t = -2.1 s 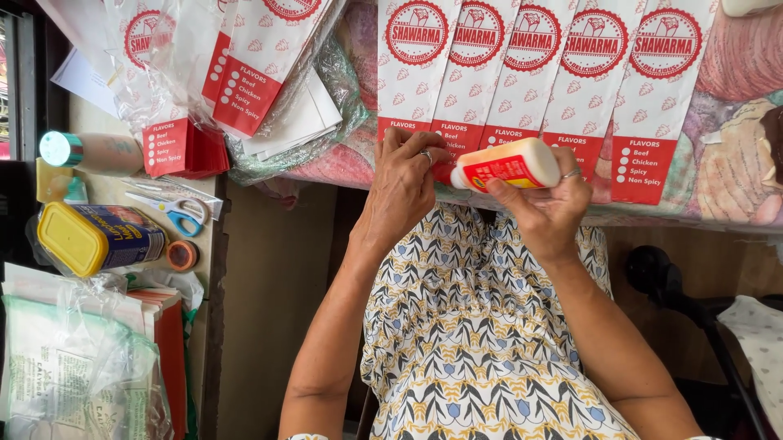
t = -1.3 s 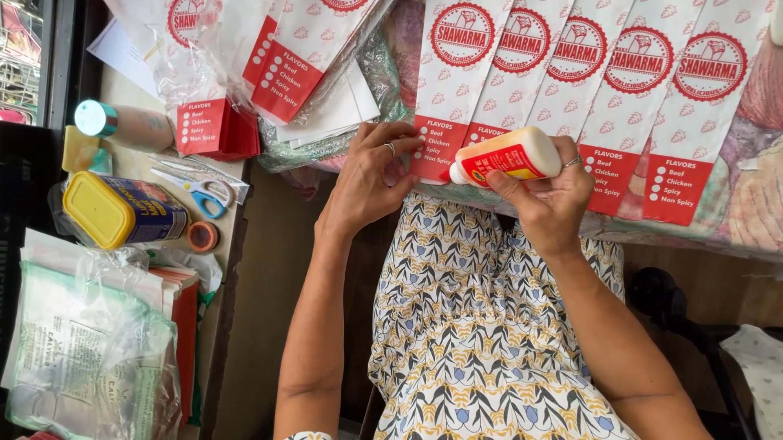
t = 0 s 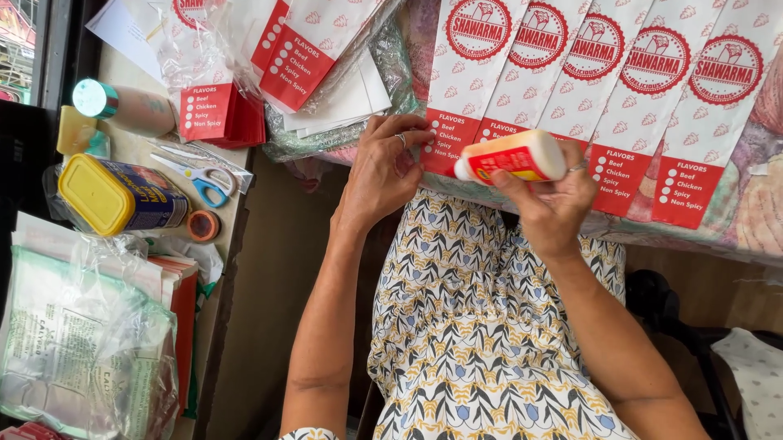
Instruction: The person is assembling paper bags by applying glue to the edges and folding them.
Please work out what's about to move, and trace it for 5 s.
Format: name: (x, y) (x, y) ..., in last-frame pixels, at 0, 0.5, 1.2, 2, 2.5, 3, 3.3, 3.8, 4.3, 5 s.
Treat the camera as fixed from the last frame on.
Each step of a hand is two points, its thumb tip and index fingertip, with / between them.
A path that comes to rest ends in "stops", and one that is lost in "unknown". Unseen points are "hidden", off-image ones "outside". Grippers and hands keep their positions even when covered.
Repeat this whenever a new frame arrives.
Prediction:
white glue bottle with red cap: (509, 160) (479, 139) outside outside stops
red and white shawarma paper bag: (713, 110) (713, 110) (713, 110) (714, 114) (715, 114) (727, 113) (727, 114) (721, 116) (730, 113) (733, 114)
left hand: (419, 168)/(435, 140) (414, 154)/(441, 135) (573, 172)/(616, 163) (676, 229)/(673, 225) (678, 216)/(663, 219) (673, 216)/(673, 210) (669, 216)/(678, 203) (665, 217)/(661, 202) (691, 219)/(670, 203) (609, 209)/(630, 194)
right hand: (496, 173)/(529, 148) (470, 156)/(500, 128) outside (733, 230)/(729, 228) (728, 222)/(726, 226) (719, 211)/(757, 214) (723, 216)/(748, 219) (726, 215)/(749, 215) (720, 213)/(747, 215) (682, 215)/(695, 204)

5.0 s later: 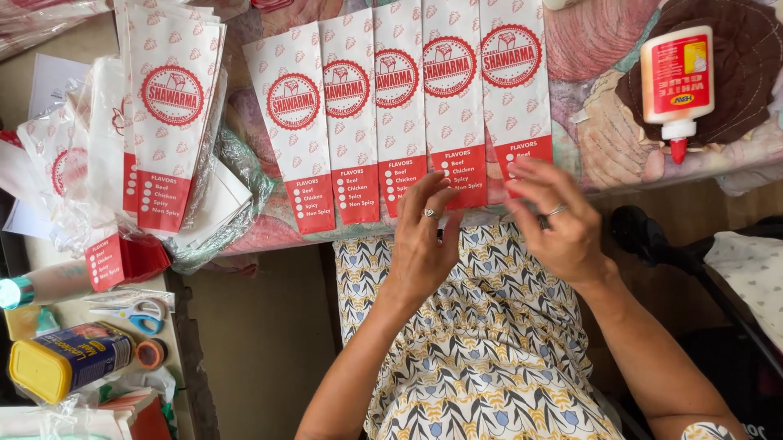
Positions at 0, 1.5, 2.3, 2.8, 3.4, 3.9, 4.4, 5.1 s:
left hand: (456, 210)/(457, 193) (449, 204)/(441, 192) (452, 200)/(440, 187) (444, 196)/(444, 181) (447, 200)/(438, 182) (403, 222)/(407, 208) (392, 229)/(396, 223) (392, 221)/(394, 216)
right hand: (507, 195)/(505, 184) (463, 196)/(479, 183) (479, 189)/(477, 181) (473, 194)/(479, 183) (471, 195)/(479, 183) (453, 204)/(438, 194) (419, 219)/(412, 216) (421, 215)/(419, 212)

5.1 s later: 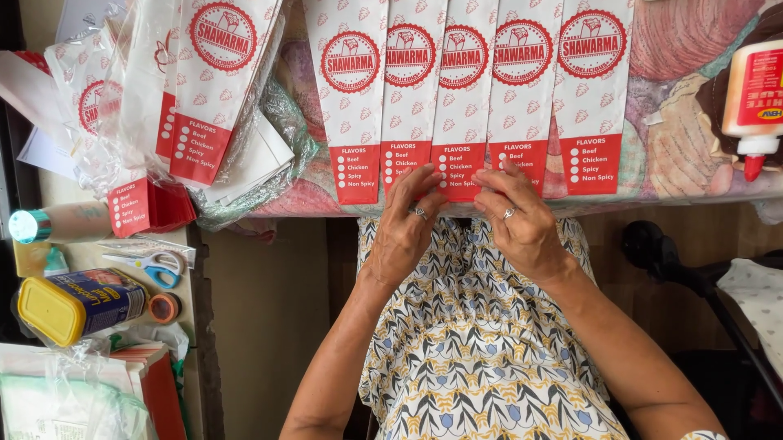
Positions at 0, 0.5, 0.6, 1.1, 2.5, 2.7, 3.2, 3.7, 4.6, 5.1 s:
left hand: (441, 202)/(444, 197) (449, 192)/(443, 196) (449, 191)/(438, 190) (440, 187)/(435, 180) (433, 199)/(445, 191) (396, 204)/(394, 187) (389, 205)/(389, 202) (391, 191)/(383, 196) (393, 188)/(375, 182) (380, 188)/(373, 179)
right hand: (476, 199)/(474, 196) (474, 187)/(483, 196) (473, 188)/(484, 192) (473, 190)/(473, 179) (478, 184)/(475, 170) (441, 197)/(433, 184) (416, 202)/(417, 198) (415, 189)/(426, 196) (418, 192)/(421, 184) (420, 191)/(420, 184)

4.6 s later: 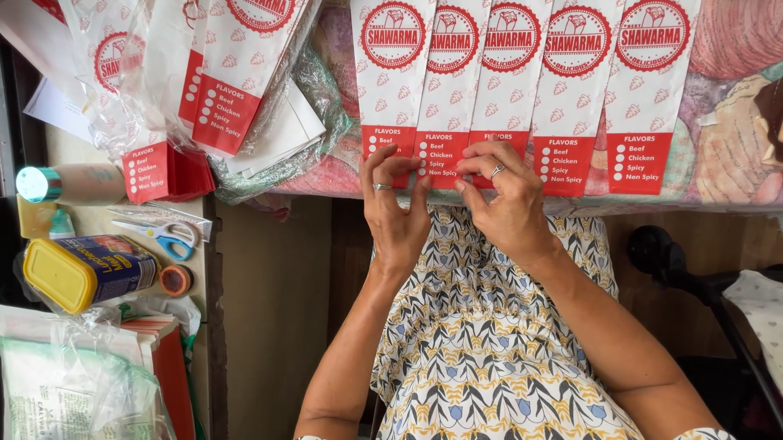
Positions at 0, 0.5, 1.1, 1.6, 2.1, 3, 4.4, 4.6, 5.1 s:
red and white shawarma paper bag: (647, 78) (647, 78) (647, 78) (647, 78) (647, 78) (647, 78) (647, 78) (647, 78) (557, 75)
red and white shawarma paper bag: (571, 81) (571, 81) (571, 81) (571, 81) (571, 81) (571, 81) (571, 81) (571, 81) (516, 58)
red and white shawarma paper bag: (391, 75) (391, 75) (391, 75) (396, 80) (397, 82) (397, 77) (396, 77) (394, 80) (461, 74)
left hand: (430, 174)/(414, 166) (417, 174)/(412, 163) (381, 193)/(377, 174) (367, 189)/(368, 186) (373, 179)/(365, 180) (368, 174)/(348, 164) (354, 173)/(365, 167) (377, 174)/(394, 169) (532, 104)/(481, 44)
right hand: (455, 180)/(461, 172) (457, 179)/(460, 172) (407, 190)/(399, 177) (396, 191)/(398, 186) (398, 179)/(406, 187) (399, 181)/(400, 176) (409, 189)/(399, 173) (481, 158)/(498, 116) (508, 148)/(555, 83)

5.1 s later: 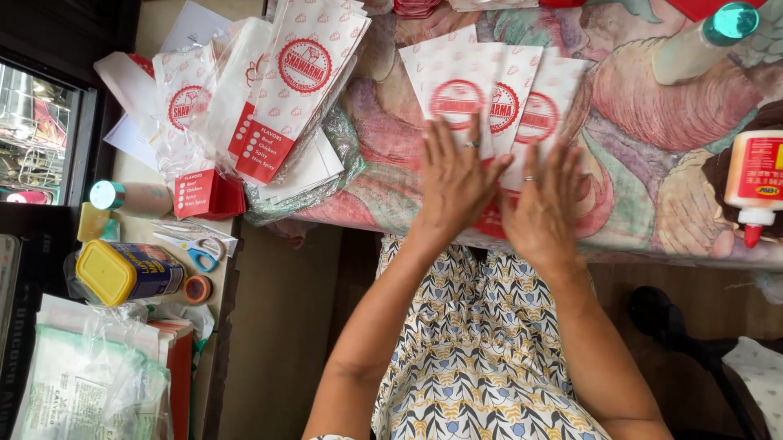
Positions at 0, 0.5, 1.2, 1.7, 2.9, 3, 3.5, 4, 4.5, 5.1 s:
red and white shawarma paper bag: (538, 137) (538, 96) hidden hidden hidden hidden hidden hidden hidden hidden
red and white shawarma paper bag: (460, 132) (492, 136) (493, 136) (484, 127) (503, 147) (501, 159) (478, 154) (508, 153) (535, 140) (510, 126)
left hand: (513, 157)/(473, 109) (501, 128)/(471, 106) (486, 151)/(457, 123) (486, 141)/(448, 142) (482, 156)/(465, 110) (426, 149)/(388, 107) (435, 148)/(397, 114) (429, 157)/(419, 88) (356, 122)/(343, 74) (280, 134)/(255, 92)
right hand: (496, 193)/(533, 143) (505, 169)/(517, 132) (503, 153)/(532, 111) (513, 154)/(529, 44) (570, 173)/(585, 168) (581, 181)/(600, 163) (565, 180)/(561, 161) (565, 166)/(586, 132) (591, 156)/(611, 134) (571, 138)/(576, 124)

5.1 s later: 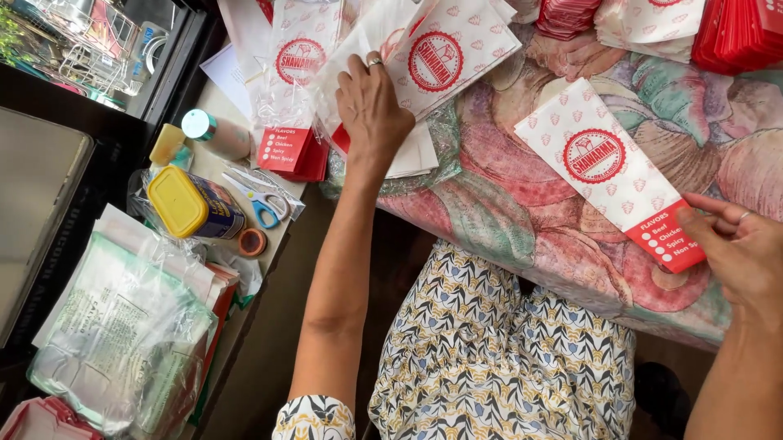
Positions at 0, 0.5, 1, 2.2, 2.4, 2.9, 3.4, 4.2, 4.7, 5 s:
red and white shawarma paper bag: (612, 175) (621, 158) (647, 116) hidden hidden hidden hidden hidden hidden hidden
red and white shawarma paper bag: (422, 73) (401, 60) (449, 71) (600, 147) (596, 149) (548, 140) stops
red and white shawarma paper bag: hidden hidden hidden (666, 184) (700, 187) (733, 205) (741, 211) (740, 216) stops
red and white shawarma paper bag: hidden hidden hidden (631, 177) (644, 181) (649, 188) stops
left hand: (382, 115)/(374, 66) (383, 113)/(390, 61) (399, 101)/(409, 93) (580, 177)/(566, 164) (565, 164)/(553, 149) (585, 214)/(617, 207) (684, 307)/(694, 299) (685, 305)/(678, 301) (681, 303)/(680, 297) (670, 298)/(686, 295)
right hand: (684, 209)/(689, 196) (664, 205)/(678, 179) (659, 176)/(685, 155) (616, 206)/(653, 194) (652, 213)/(692, 206) (734, 259)/(736, 258) (692, 314)/(705, 305) (704, 308)/(712, 311) (712, 310)/(723, 308) (715, 318)/(722, 311)

